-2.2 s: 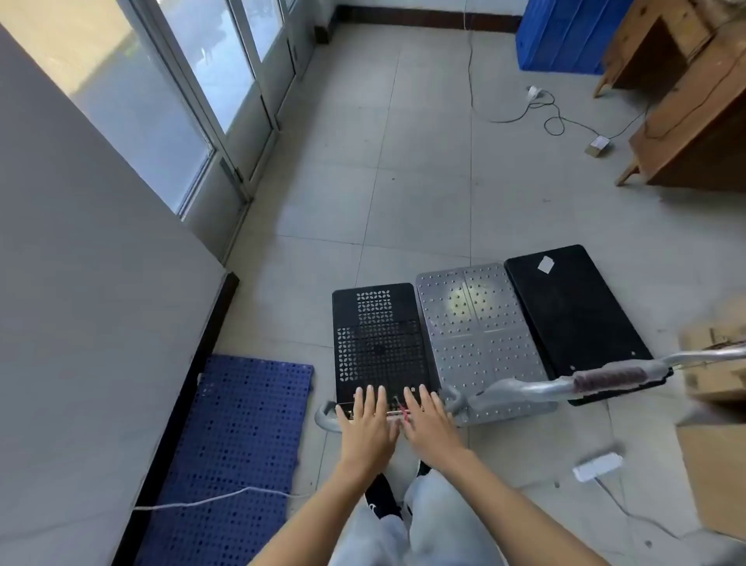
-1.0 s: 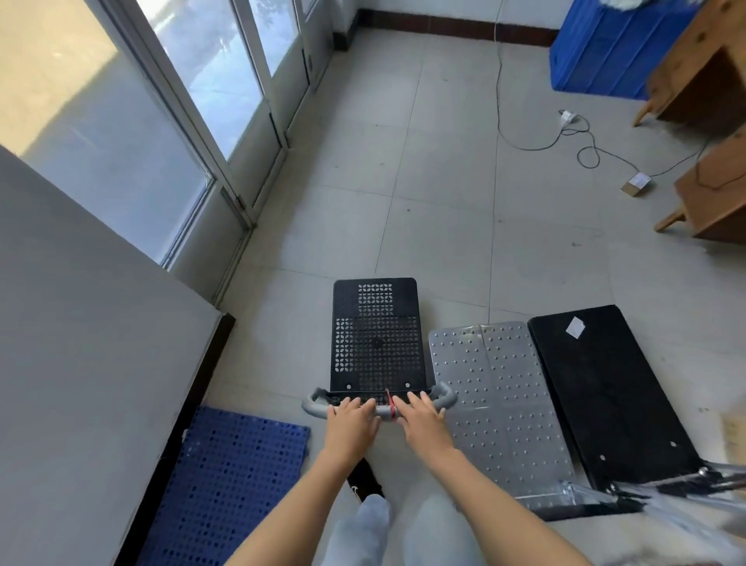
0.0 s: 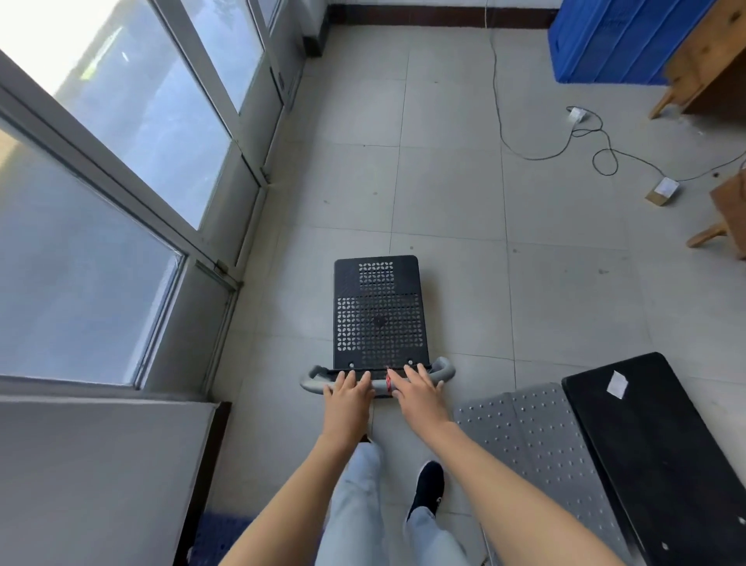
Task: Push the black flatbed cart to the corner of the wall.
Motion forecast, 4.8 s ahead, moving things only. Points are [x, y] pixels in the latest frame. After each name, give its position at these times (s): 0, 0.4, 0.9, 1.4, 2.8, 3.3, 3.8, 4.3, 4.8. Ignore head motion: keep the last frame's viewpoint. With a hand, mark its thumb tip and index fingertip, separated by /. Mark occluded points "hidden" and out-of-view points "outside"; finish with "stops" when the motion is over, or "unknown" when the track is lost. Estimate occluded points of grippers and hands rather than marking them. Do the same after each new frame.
black perforated flatbed cart: [380, 320] [343, 237] [332, 163] [319, 94] outside outside outside outside outside
left hand: [369, 388]/[366, 370] [339, 299]/[338, 290] [322, 217]/[323, 211] [310, 143]/[311, 145] outside outside outside outside outside
right hand: [397, 391]/[391, 369] [364, 303]/[361, 290] [345, 220]/[345, 210] [329, 151]/[330, 145] outside outside outside outside outside

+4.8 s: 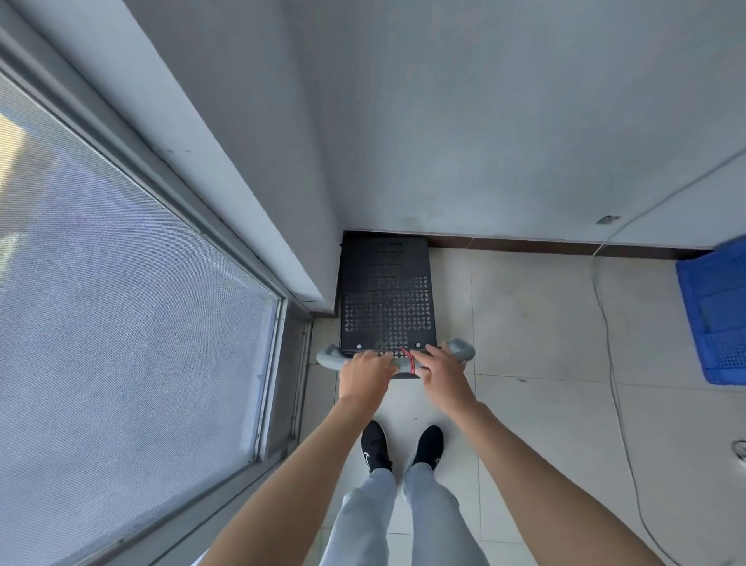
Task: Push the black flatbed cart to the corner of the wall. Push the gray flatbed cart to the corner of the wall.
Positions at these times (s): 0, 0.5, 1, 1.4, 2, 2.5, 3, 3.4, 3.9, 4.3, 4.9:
black perforated flatbed cart: [387, 300] [396, 322] [374, 311] stops
left hand: [391, 363]/[386, 364] [416, 389]/[412, 370] outside/[672, 564] outside unknown
right hand: [429, 367]/[414, 350] [454, 390]/[453, 364] outside outside unknown

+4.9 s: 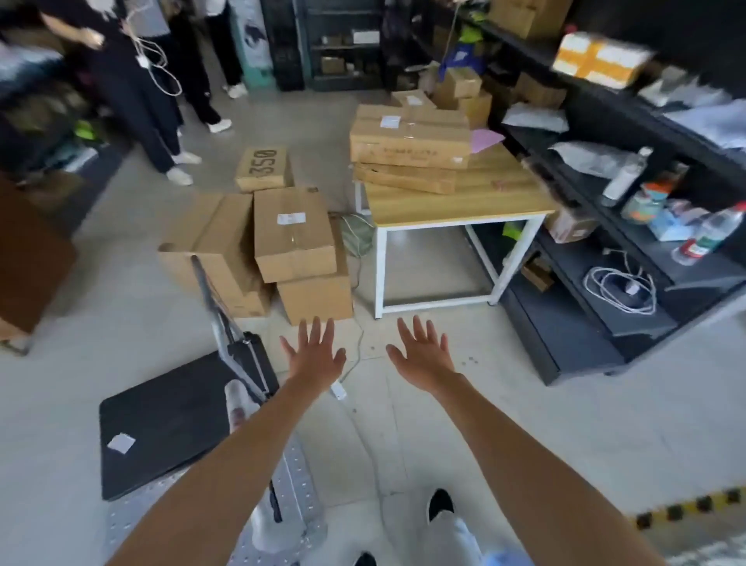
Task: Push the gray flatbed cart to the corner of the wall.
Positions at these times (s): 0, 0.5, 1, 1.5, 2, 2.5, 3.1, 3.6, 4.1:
gray studded flatbed cart: [233, 513] [233, 513] [233, 513] [233, 513] [233, 513] [13, 547] outside outside outside
left hand: [341, 349]/[328, 319] [262, 358]/[231, 354] [233, 449]/[205, 467] [245, 449]/[235, 463] [180, 466]/[178, 474] [69, 537]/[65, 548] outside outside outside
right hand: [391, 345]/[401, 319] [287, 334]/[275, 316] [228, 418]/[203, 409] [236, 435]/[216, 439] [181, 440]/[160, 454] [79, 503]/[58, 516] outside outside outside

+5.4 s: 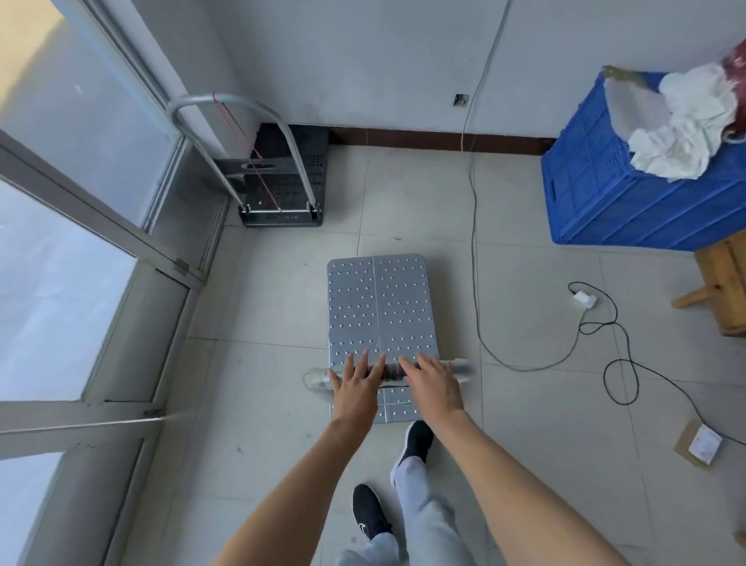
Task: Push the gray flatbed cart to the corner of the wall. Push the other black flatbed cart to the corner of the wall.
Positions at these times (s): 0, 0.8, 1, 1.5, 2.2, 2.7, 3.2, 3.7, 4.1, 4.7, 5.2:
gray studded flatbed cart: [382, 334] [374, 245] [371, 226] [368, 181] [366, 166] [367, 164] [361, 182] stops
left hand: [359, 391]/[378, 352] [353, 219]/[369, 204] [346, 190]/[361, 175] [332, 123]/[346, 112] [333, 93]/[347, 81] [338, 88]/[348, 76] [399, 58]/[411, 44] [468, 202]/[507, 189] outside outside unknown
right hand: [415, 381]/[405, 357] [396, 211]/[389, 206] [387, 183]/[380, 177] [375, 127]/[366, 118] [371, 104]/[363, 89] [367, 91]/[365, 83] [422, 73]/[432, 58] [478, 244]/[516, 241] outside outside unknown

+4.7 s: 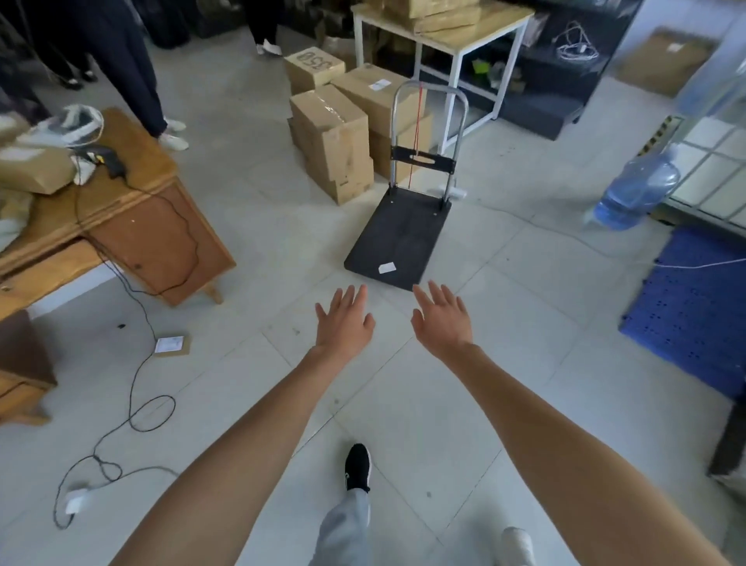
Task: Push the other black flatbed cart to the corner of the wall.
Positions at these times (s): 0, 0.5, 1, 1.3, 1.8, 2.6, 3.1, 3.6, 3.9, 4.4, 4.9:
black flatbed cart with white sticker: [399, 237] [399, 237] [399, 237] [399, 237] [399, 237] [399, 237] [399, 237] [430, 85] [426, 93] [420, 120] [398, 159]
left hand: [367, 313]/[360, 284] [467, 182]/[469, 163] [507, 106]/[506, 92] [518, 79]/[518, 68] [516, 43]/[512, 35] [420, 49]/[406, 51] [426, 81]/[415, 87] [440, 75]/[434, 85] [439, 81]/[434, 89] [436, 106]/[430, 114] [419, 146]/[413, 155]
right hand: [418, 311]/[418, 286] [505, 185]/[513, 168] [545, 106]/[550, 93] [549, 80]/[553, 70] [543, 44]/[544, 38] [435, 32]/[423, 29] [421, 65]/[410, 71] [430, 75]/[426, 84] [424, 80]/[421, 89] [418, 104]/[414, 113] [400, 142]/[395, 152]

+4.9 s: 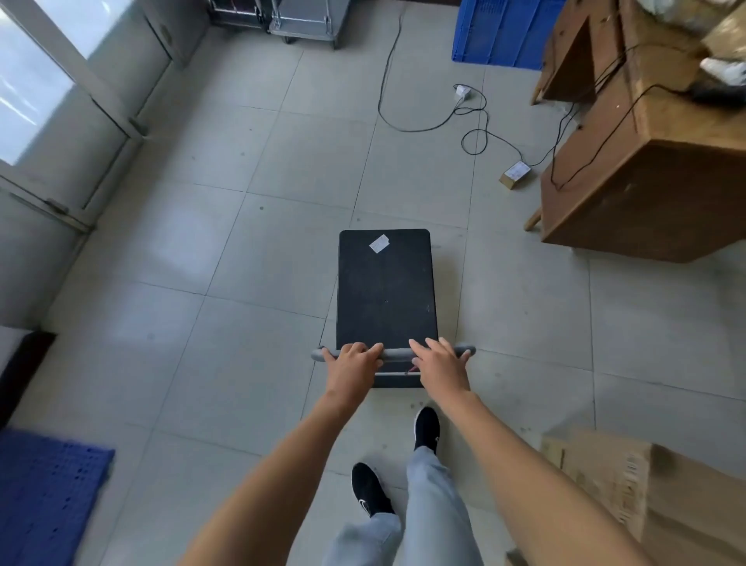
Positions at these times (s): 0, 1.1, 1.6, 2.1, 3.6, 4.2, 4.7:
black flatbed cart with white sticker: [387, 303] [352, 64] outside outside outside outside outside
left hand: [375, 359]/[378, 344] [343, 98]/[345, 97] [348, 19]/[349, 21] outside outside outside outside
right hand: [418, 360]/[412, 339] [376, 100]/[373, 96] [377, 25]/[373, 21] outside outside outside outside

